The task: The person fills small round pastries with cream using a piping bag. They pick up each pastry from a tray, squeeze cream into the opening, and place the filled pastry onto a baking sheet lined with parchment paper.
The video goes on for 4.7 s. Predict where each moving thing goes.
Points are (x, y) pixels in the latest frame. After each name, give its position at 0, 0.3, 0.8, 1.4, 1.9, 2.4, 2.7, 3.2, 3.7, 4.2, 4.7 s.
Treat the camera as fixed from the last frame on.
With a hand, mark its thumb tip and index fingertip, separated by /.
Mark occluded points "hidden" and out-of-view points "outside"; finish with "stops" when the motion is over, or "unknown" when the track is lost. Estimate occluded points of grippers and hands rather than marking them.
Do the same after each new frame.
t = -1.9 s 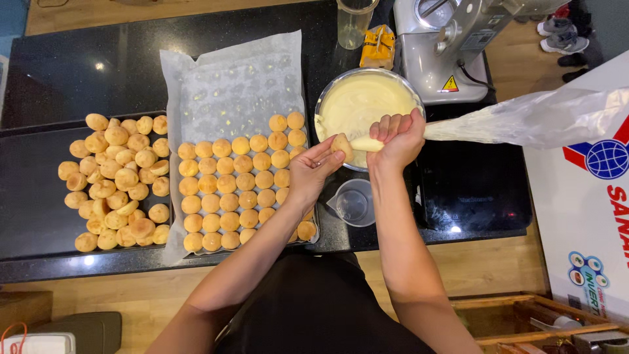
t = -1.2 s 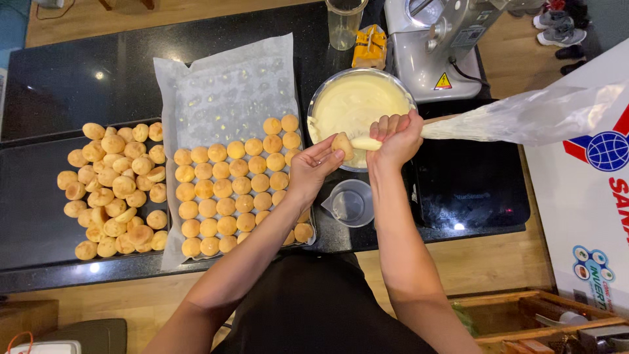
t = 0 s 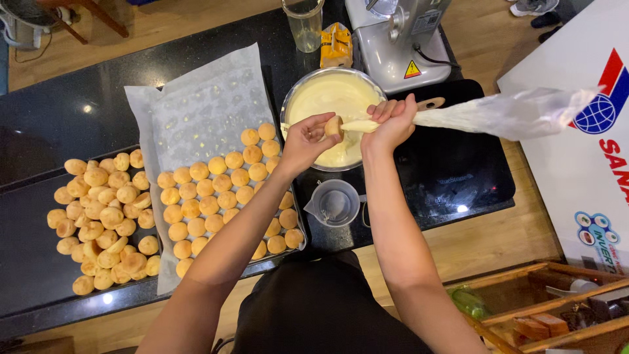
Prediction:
small round pastry: (333, 127) (327, 129) (327, 132) (324, 134) (318, 137) (225, 136) (231, 133) (236, 139) stops
clear plastic piping bag: (472, 115) (474, 135) (465, 148) (495, 172) (459, 152) (457, 165) (443, 158) (448, 155) (471, 153) stops
left hand: (338, 138)/(335, 116) (323, 132)/(327, 121) (323, 134)/(327, 125) (315, 135)/(321, 128) (305, 136)/(318, 132) (224, 124)/(224, 130) (232, 136)/(222, 129) (177, 88)/(226, 79) (220, 63)/(259, 48) (248, 61)/(278, 53) (274, 62)/(284, 49)
right hand: (414, 95)/(398, 120) (426, 104)/(407, 127) (417, 116)/(396, 134) (442, 133)/(417, 152) (422, 129)/(398, 146) (428, 134)/(406, 155) (423, 131)/(400, 156) (422, 128)/(402, 154) (436, 126)/(414, 152) (438, 127)/(419, 152) (438, 126)/(420, 153)

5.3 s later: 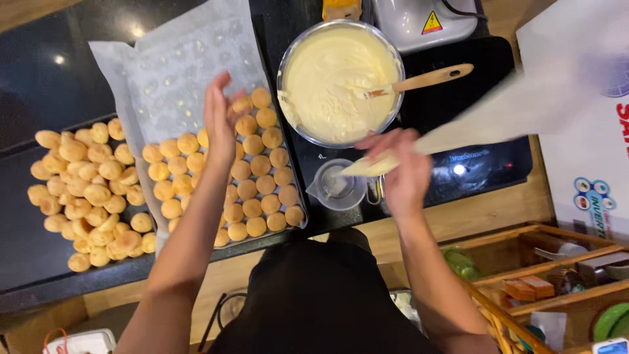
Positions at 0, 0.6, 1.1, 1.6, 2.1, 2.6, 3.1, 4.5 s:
clear plastic piping bag: (462, 128) (298, 174) (346, 197) (341, 197) (355, 202) (348, 200) (340, 189) (348, 182)
wooden-handled spatula: (415, 83) (415, 83) (415, 83) (415, 83) (415, 83) (415, 83) (415, 83) (395, 67)
left hand: (215, 95)/(224, 78) (338, 213)/(328, 193) (331, 226)/(333, 194) (282, 205)/(290, 198) (296, 211)/(295, 206) (288, 202)/(297, 204) (288, 184)/(298, 185) (369, 194)/(337, 181)
right hand: (405, 144)/(387, 155) (334, 213)/(333, 197) (355, 189)/(352, 152) (394, 181)/(397, 176) (410, 183)/(414, 189) (412, 183)/(402, 195) (393, 168)/(386, 169) (413, 63)/(419, 58)

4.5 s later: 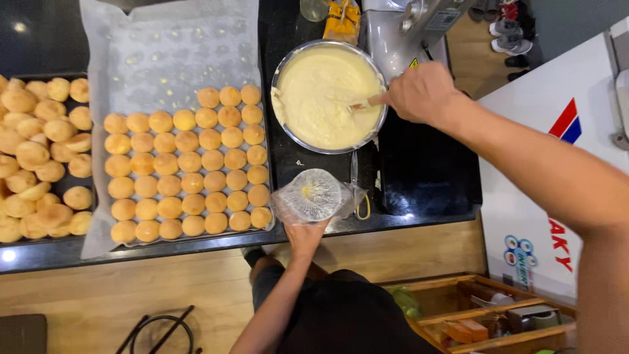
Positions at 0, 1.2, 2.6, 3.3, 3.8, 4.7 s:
clear plastic piping bag: (314, 197) (312, 175) (318, 194) (320, 183) (343, 174) (313, 166)
wooden-handled spatula: (375, 100) (379, 84) (333, 185) (373, 83) (363, 112) (359, 128)
clear plastic measuring cup: (316, 195) (310, 173) (317, 194) (318, 181) (341, 173) (313, 165)
left hand: (333, 212)/(304, 193) (325, 198)/(292, 172) (331, 221)/(304, 177) (331, 204)/(287, 164) (349, 195)/(322, 153) (324, 192)/(289, 162)
right hand: (391, 99)/(396, 97) (407, 86)/(416, 97) (361, 184)/(372, 183) (390, 80)/(418, 75) (378, 108)/(392, 120) (380, 116)/(393, 107)

